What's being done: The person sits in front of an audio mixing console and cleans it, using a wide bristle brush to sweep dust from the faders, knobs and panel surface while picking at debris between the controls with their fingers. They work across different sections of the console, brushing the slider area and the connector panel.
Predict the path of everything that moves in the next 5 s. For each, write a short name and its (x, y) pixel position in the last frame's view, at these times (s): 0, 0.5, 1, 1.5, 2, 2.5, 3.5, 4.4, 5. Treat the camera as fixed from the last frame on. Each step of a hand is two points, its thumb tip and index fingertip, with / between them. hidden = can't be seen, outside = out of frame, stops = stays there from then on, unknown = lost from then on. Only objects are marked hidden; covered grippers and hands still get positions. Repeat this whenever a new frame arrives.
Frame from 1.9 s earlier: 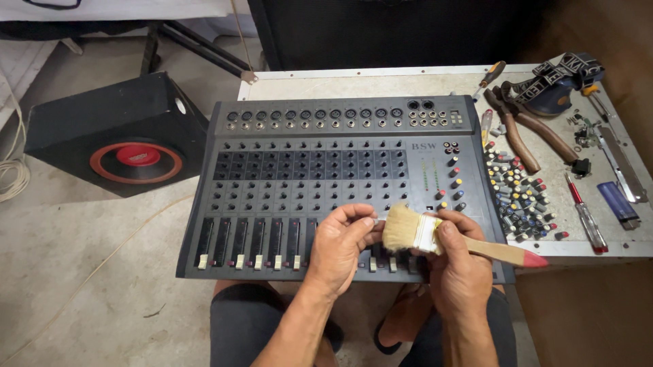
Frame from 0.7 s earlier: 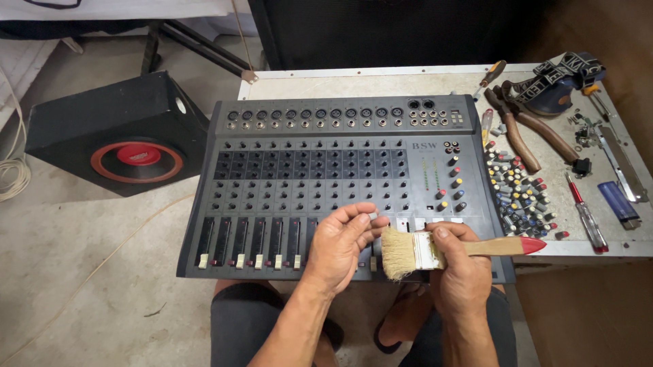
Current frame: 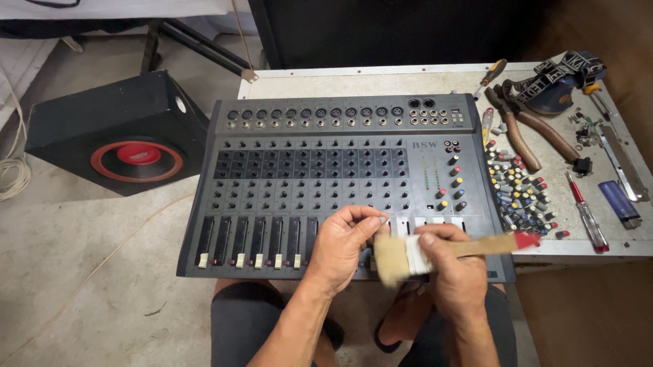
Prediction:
wide bristle brush with red-tipped wooden handle: (441, 252) (442, 250) (453, 237) (453, 230) (456, 239) (450, 247) (452, 229) (451, 247) (453, 233)
right hand: (428, 236)/(423, 229) (432, 229)/(426, 224) (456, 229)/(446, 211) (458, 225)/(455, 207) (456, 234)/(452, 218) (449, 240)/(439, 228) (459, 231)/(456, 211) (453, 237)/(442, 227) (457, 227)/(452, 208)

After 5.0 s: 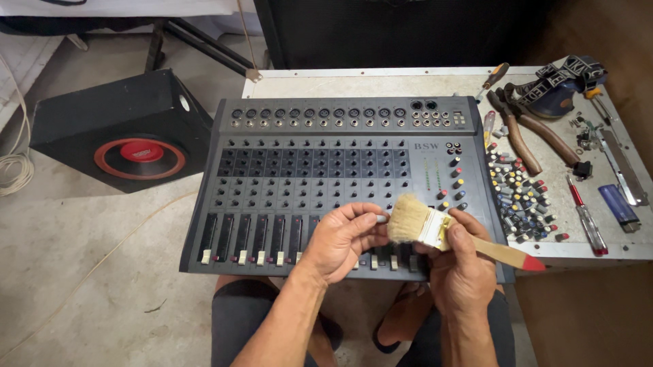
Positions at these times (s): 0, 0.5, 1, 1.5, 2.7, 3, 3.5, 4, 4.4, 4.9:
wide bristle brush with red-tipped wooden handle: (454, 234) (443, 251) (448, 253) (454, 240) (448, 250) (449, 249) (449, 237) (447, 243) (458, 240) (459, 240)
right hand: (458, 229)/(453, 210) (443, 235)/(437, 226) (446, 244)/(437, 233) (457, 233)/(449, 219) (445, 239)/(437, 231) (448, 237)/(440, 229) (447, 230)/(441, 218) (447, 232)/(440, 224) (462, 226)/(456, 218) (466, 226)/(456, 218)

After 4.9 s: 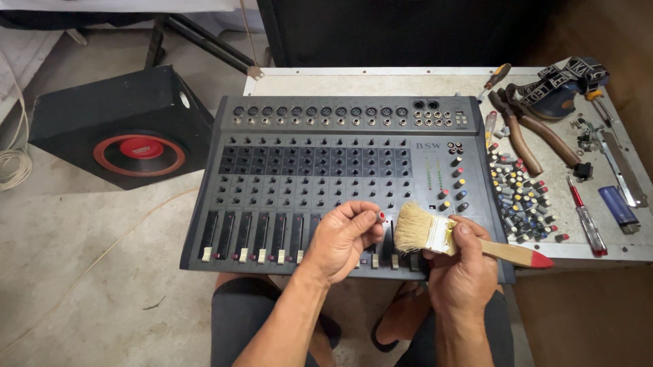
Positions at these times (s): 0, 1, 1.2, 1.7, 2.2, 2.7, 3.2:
wide bristle brush with red-tipped wooden handle: (458, 240) (459, 235) (458, 233) (445, 232) (449, 231) (457, 228) (454, 230)
small gray knob with red cap: (381, 216) (379, 188) (379, 188) (374, 196) (369, 203) (378, 215) (376, 213)
left hand: (368, 215)/(372, 211) (373, 216)/(378, 210) (380, 210)/(383, 206) (363, 187)/(366, 183) (364, 199)/(365, 192) (365, 209)/(372, 205) (365, 216)/(367, 209)
right hand: (465, 226)/(456, 218) (468, 223)/(459, 214) (467, 222)/(457, 213) (454, 221)/(443, 211) (458, 221)/(445, 212) (468, 224)/(460, 207) (456, 230)/(458, 208)

